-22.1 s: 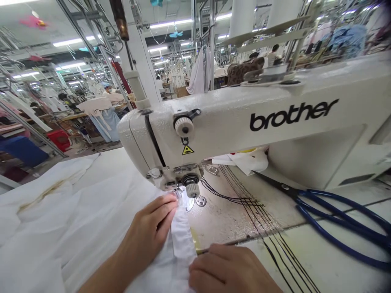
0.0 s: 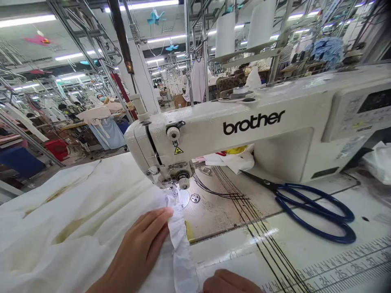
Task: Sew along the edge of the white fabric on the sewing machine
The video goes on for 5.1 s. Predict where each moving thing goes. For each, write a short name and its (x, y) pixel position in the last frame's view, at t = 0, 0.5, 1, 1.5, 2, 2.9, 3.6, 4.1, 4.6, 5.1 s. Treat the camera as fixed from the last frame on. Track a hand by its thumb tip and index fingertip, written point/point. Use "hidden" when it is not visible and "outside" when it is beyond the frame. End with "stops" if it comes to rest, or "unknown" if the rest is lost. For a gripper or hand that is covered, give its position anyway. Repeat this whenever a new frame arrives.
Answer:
white fabric: (92, 221) (96, 219) (100, 213) (99, 214) (100, 215) (96, 208) (91, 213) (99, 208) (106, 202) (107, 202)
left hand: (168, 224)/(175, 212) (167, 231)/(180, 225) (165, 207)/(177, 206) (169, 227)/(178, 216) (168, 223)/(181, 212) (166, 202)/(175, 201) (170, 220)/(179, 218) (166, 223)/(179, 219) (165, 220)/(179, 213) (160, 224)/(177, 211)

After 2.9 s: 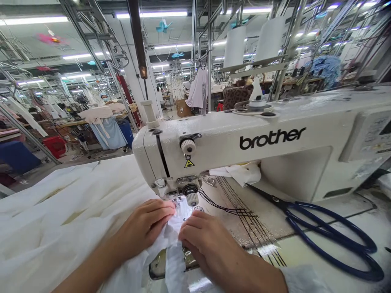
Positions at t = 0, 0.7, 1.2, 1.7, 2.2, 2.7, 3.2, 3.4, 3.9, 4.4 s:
white fabric: (92, 220) (85, 226) (94, 220) (104, 215) (104, 213) (102, 212) (107, 209) (108, 207) (107, 210) (123, 207)
left hand: (167, 215)/(177, 214) (172, 237)/(181, 234) (167, 240)/(181, 236) (166, 236)/(182, 229) (160, 241)/(179, 226) (164, 240)/(168, 236) (165, 242)/(173, 243) (166, 234)/(181, 223) (161, 235)/(179, 226) (160, 230)/(177, 218)
right hand: (182, 238)/(187, 252) (184, 235)/(184, 248) (178, 265)/(183, 248) (198, 258)/(194, 283) unknown

